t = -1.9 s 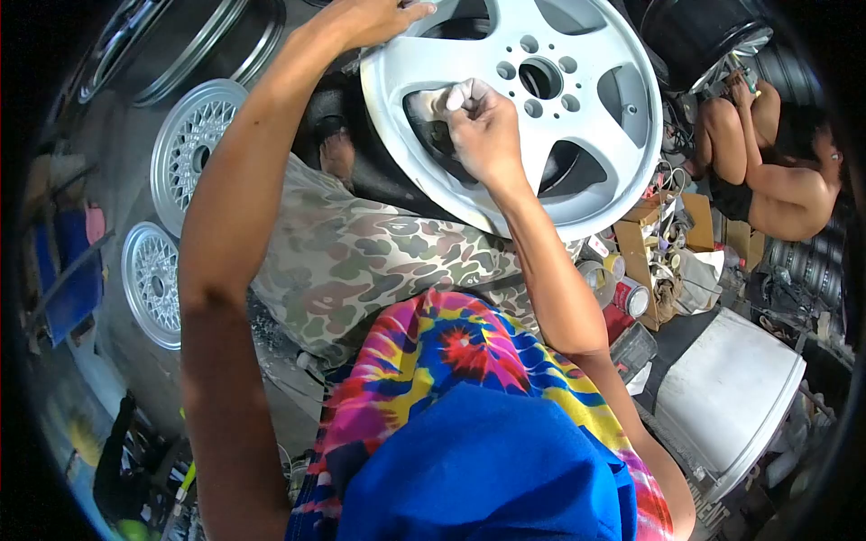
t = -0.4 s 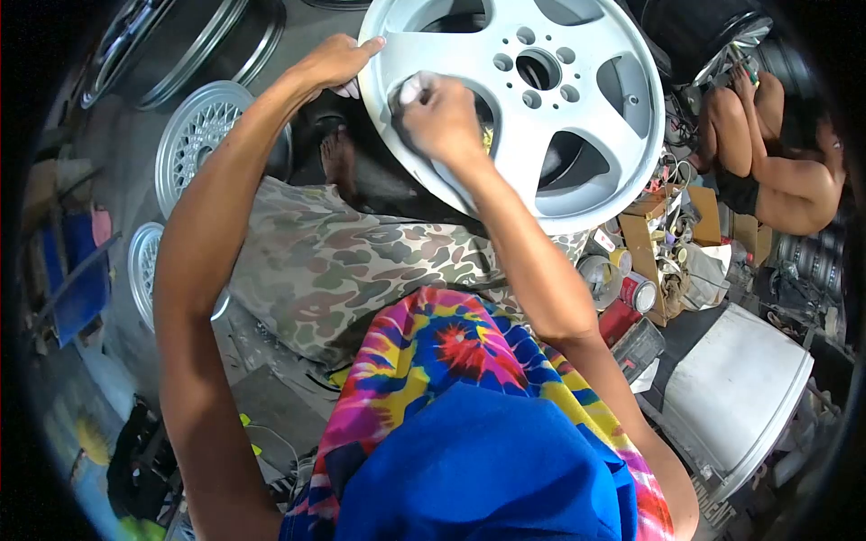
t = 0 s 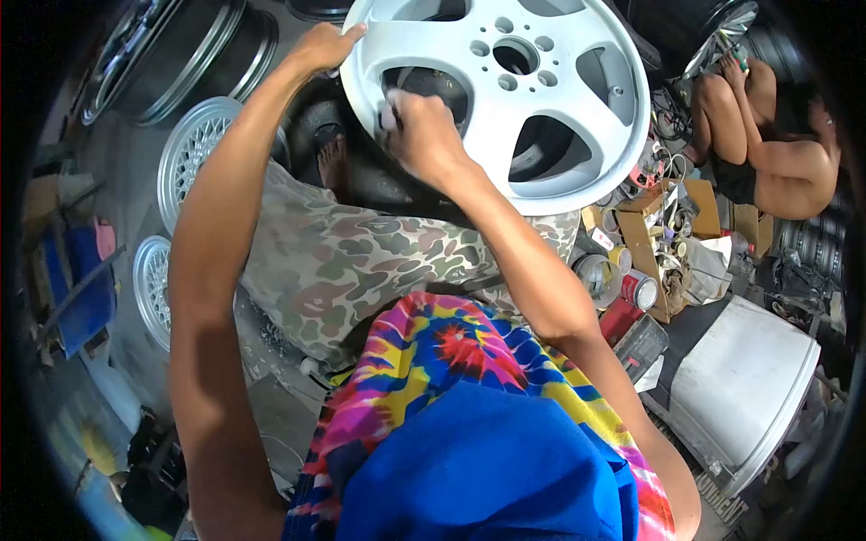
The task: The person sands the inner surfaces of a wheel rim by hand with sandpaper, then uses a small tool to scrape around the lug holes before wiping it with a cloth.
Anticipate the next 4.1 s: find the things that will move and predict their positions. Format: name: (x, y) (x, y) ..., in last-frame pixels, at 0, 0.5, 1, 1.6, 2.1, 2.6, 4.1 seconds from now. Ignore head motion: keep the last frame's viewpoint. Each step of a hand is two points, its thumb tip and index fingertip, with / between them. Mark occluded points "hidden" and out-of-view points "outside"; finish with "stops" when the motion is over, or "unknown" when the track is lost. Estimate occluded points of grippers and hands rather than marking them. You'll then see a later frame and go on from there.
folded piece of sandpaper: (388, 118) (389, 116) (427, 139) (572, 175) (572, 185) (583, 188) (586, 172)
left hand: (366, 22)/(340, 55) (367, 28)/(339, 58) (357, 28)/(331, 47) (462, 179)/(415, 157) (397, 64)/(397, 12) (452, 65)/(424, 24) (369, 11)/outside
right hand: (400, 119)/(396, 115) (396, 115)/(398, 115) (440, 142)/(436, 142) (585, 183)/(575, 176) (571, 186)/(583, 188) (584, 192)/(592, 197) (573, 169)/(582, 174)

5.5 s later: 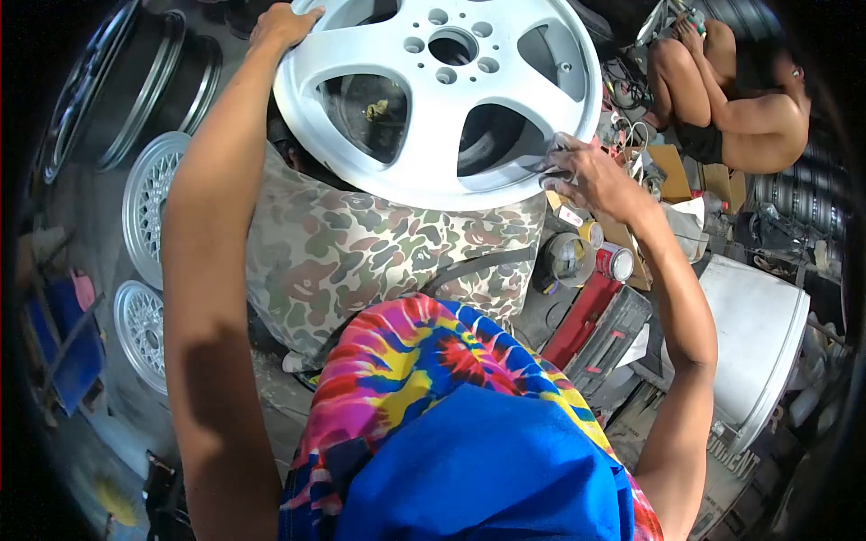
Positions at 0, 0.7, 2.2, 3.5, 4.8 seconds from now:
folded piece of sandpaper: (555, 169) (484, 177) (483, 127) (485, 172) (469, 170)
right hand: (553, 167)/(554, 158) (483, 189)/(483, 180) (481, 123)/(483, 133) (487, 172)/(486, 169) (468, 170)/(474, 173)

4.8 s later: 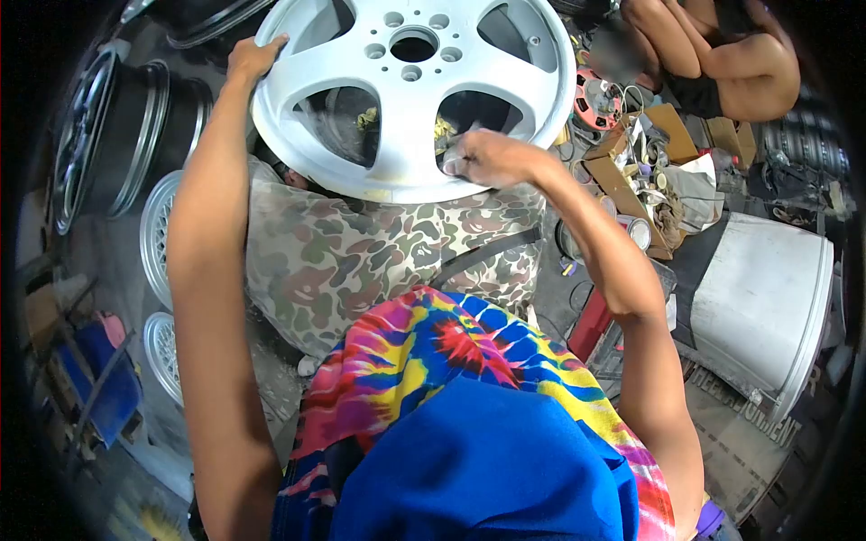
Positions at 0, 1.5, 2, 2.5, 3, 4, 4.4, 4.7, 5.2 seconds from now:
white five-spoke wheel rim: (413, 57) (413, 52) (425, 47) (400, 47) (401, 43) (394, 46) stops
folded piece of sandpaper: (453, 160) (442, 97) (512, 44) (475, 65) (482, 89) (437, 87) (443, 79) (436, 76) (453, 81)
left hand: (287, 32)/(268, 39) (284, 35)/(268, 49) (290, 75)/(280, 104) (271, 38)/(255, 55) (349, 63)/(313, 52) (344, 43)/(324, 39) (325, 37)/(305, 40) (324, 39)/(304, 39) (313, 43)/(288, 46)
right hand: (451, 159)/(460, 162) (458, 86)/(448, 100) (511, 37)/(508, 35) (477, 64)/(474, 57) (485, 84)/(492, 82) (446, 99)/(443, 83) (430, 82)/(454, 77) (425, 76)/(449, 72) (434, 80)/(453, 81)

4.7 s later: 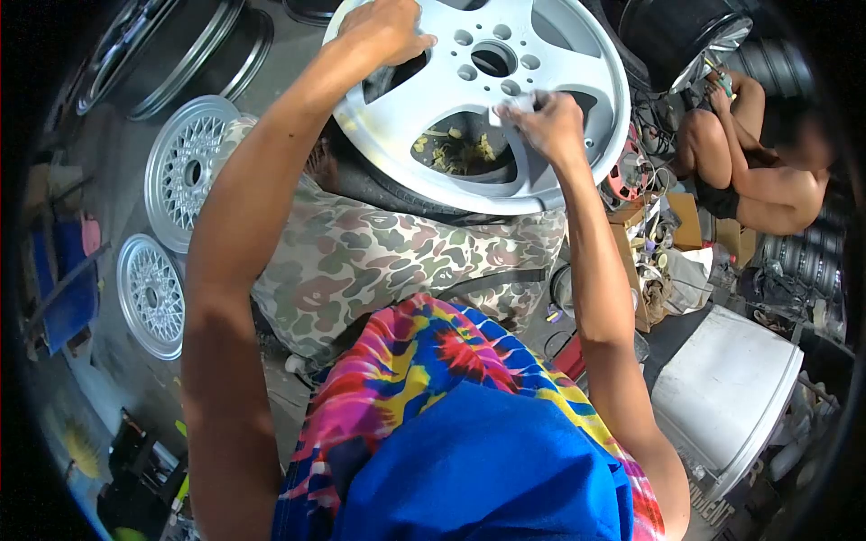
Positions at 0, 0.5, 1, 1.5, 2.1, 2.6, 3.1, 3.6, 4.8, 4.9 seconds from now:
folded piece of sandpaper: (510, 111) (523, 122) (469, 95) (488, 93) (527, 161) (529, 173) (569, 135) (542, 173) (426, 162) (424, 164)
left hand: (426, 33)/(403, 24) (413, 33)/(384, 23) (412, 31)/(384, 21) (404, 33)/(380, 23) (416, 34)/(392, 25) (421, 35)/(403, 24) (433, 37)/(414, 26) (383, 28)/(358, 20) (379, 31)/(357, 20) (381, 35)/(358, 25)
right hand: (501, 108)/(522, 111) (508, 114)/(522, 121) (460, 98)/(475, 92) (476, 97)/(486, 90) (528, 165)/(534, 155) (526, 174)/(536, 163) (574, 134)/(573, 119) (537, 176)/(540, 176) (432, 162)/(422, 158) (436, 168)/(433, 173)

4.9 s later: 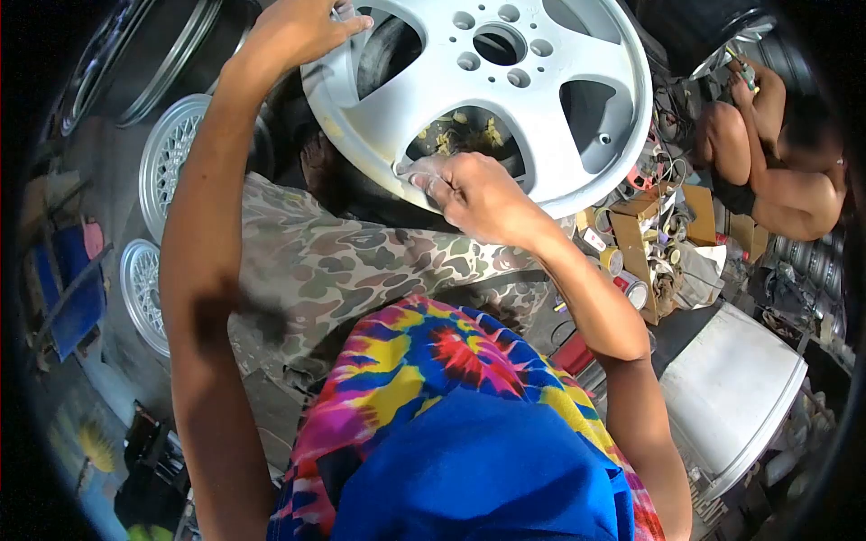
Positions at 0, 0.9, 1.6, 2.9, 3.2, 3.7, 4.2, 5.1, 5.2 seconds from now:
white five-spoke wheel rim: (490, 57) (491, 57) (489, 59) (489, 58) (490, 58) (487, 58) (486, 59) (472, 64) (484, 57)
folded piece of sandpaper: (418, 173) (438, 167) (500, 198) (416, 159) (514, 201) (528, 202) (499, 182) (512, 191) (511, 193)
left hand: (361, 23)/(335, 14) (361, 19)/(335, 11) (389, 19)/(368, 3) (385, 24)/(367, 8) (381, 23)/(360, 9) (394, 34)/(374, 18) (454, 235)/(432, 199) (462, 187)/(421, 160) (466, 157)/(430, 134)
right hand: (431, 179)/(428, 182) (432, 168)/(430, 168) (497, 200)/(490, 199) (413, 158)/(421, 160) (513, 202)/(505, 190) (539, 205)/(516, 194) (511, 188)/(515, 188) (532, 195)/(539, 196) (524, 194)/(529, 194)

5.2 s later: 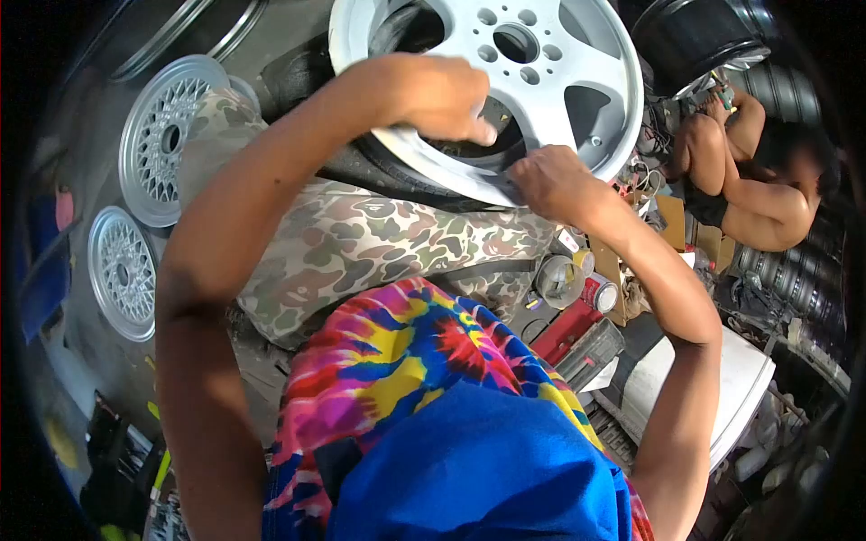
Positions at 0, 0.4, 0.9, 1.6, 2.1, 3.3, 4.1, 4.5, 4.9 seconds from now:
folded piece of sandpaper: (513, 179) (529, 182) (562, 170) (609, 140) (587, 42) (471, 138) (452, 146) (454, 138) (459, 145)
left hand: (489, 133)/(453, 110) (468, 71)/(444, 53) (451, 46)/(430, 34) outside (370, 24)/(348, 50) (431, 20)/(394, 3) (427, 51)/(408, 9) stops
right hand: (525, 180)/(528, 181) (541, 179)/(542, 183) (582, 186)/(568, 174) (618, 138)/(619, 145) (586, 35)/(587, 45) (472, 140)/(477, 133) (444, 147)/(461, 147) (448, 144)/(468, 142) (454, 142)/(469, 139)

